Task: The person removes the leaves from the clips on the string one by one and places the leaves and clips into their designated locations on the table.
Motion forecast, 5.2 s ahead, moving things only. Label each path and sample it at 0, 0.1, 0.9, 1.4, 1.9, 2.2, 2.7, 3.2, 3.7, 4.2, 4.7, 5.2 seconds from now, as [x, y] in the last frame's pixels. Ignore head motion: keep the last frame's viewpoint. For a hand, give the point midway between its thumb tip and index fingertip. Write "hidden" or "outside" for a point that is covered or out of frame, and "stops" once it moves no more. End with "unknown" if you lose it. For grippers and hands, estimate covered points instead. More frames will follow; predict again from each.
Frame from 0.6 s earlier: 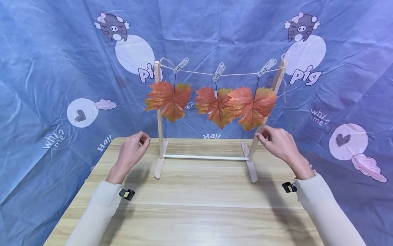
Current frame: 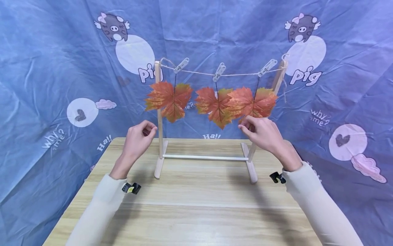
orange maple leaf: [171, 101] [171, 101] [171, 101] [171, 101] [171, 101] [171, 101] [176, 101] [174, 105] [174, 105] [173, 105] [171, 107] [171, 113]
pale plastic clothespin: [181, 65] [181, 65] [181, 65] [181, 65] [181, 65] [181, 65] [181, 67] [181, 66] [181, 66] [185, 63] [189, 64] [196, 73]
left hand: [158, 129] [159, 127] [169, 110] [174, 98] [176, 82] [176, 74] [178, 72] [179, 73] [178, 72] [177, 72] [175, 73] [173, 80]
right hand: [245, 128] [242, 126] [217, 112] [203, 97] [193, 70] [190, 59] [184, 59] [184, 59] [186, 57] [192, 54] [193, 57] [201, 67]

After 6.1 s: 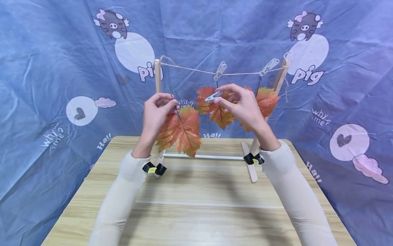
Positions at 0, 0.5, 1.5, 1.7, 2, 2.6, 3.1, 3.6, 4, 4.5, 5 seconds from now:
orange maple leaf: [181, 130] [183, 140] [188, 158] [188, 160] [190, 163] [193, 169] [194, 173] [198, 175] [201, 177] stops
pale plastic clothespin: [214, 96] [228, 110] [251, 133] [254, 135] [260, 139] [268, 143] [269, 146] [269, 150] [268, 154] [266, 157] [266, 158]
left hand: [178, 99] [178, 111] [180, 131] [179, 134] [180, 138] [181, 146] [182, 152] [184, 158] [186, 163] stops
right hand: [220, 94] [235, 108] [260, 132] [262, 135] [269, 139] [274, 144] [275, 147] [275, 152] [274, 157] [273, 160] [273, 160]

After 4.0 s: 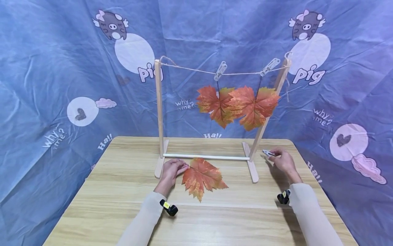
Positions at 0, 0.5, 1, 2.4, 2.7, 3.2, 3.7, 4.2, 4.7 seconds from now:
left hand: [187, 163] [187, 165] [187, 166] [187, 156] [189, 152] [194, 142] [197, 128] [200, 114] [205, 100]
right hand: [276, 157] [275, 160] [274, 160] [267, 148] [266, 147] [250, 143] [240, 134] [235, 119] [232, 98]

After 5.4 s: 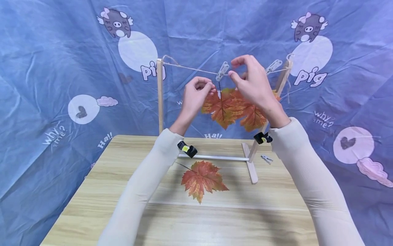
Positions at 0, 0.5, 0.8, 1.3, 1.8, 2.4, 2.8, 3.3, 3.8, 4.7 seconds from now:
orange maple leaf: [221, 107] [220, 106] [220, 110] [218, 108] [217, 107] [213, 108] [210, 108] [208, 109] [205, 111] [195, 125]
pale plastic clothespin: [222, 71] [221, 70] [221, 72] [220, 73] [218, 73] [219, 69] [220, 66] [221, 63] [229, 60] [238, 74]
left hand: [216, 82] [220, 79] [223, 81] [222, 82] [221, 82] [219, 79] [216, 78] [214, 78] [209, 80] [196, 94]
right hand: [235, 66] [224, 59] [224, 62] [224, 64] [223, 64] [224, 60] [225, 57] [230, 54] [235, 53] [245, 69]

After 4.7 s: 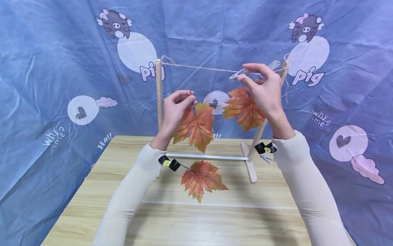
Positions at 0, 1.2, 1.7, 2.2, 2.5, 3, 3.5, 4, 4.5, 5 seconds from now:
orange maple leaf: [196, 126] [202, 146] [208, 155] [216, 161] [219, 163] [223, 168] [225, 173] [223, 177] [223, 180] [223, 183]
pale plastic clothespin: [238, 74] [248, 100] [253, 108] [261, 117] [265, 122] [273, 131] [273, 142] [271, 151] [268, 159] [265, 163]
left hand: [197, 94] [199, 117] [205, 125] [210, 132] [212, 136] [214, 142] [215, 149] [214, 154] [213, 159] [212, 162]
right hand: [245, 69] [258, 95] [262, 105] [270, 116] [274, 121] [280, 134] [280, 143] [278, 151] [273, 161] [270, 166]

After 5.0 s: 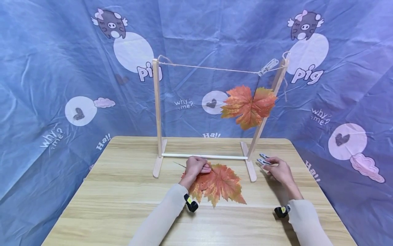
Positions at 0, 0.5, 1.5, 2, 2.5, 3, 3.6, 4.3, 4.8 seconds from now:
left hand: [211, 162] [210, 165] [206, 158] [205, 144] [211, 132] [218, 119] [234, 102] [250, 90] [255, 82]
right hand: [270, 165] [268, 168] [270, 157] [271, 143] [271, 131] [267, 116] [271, 87] [283, 59] [279, 56]

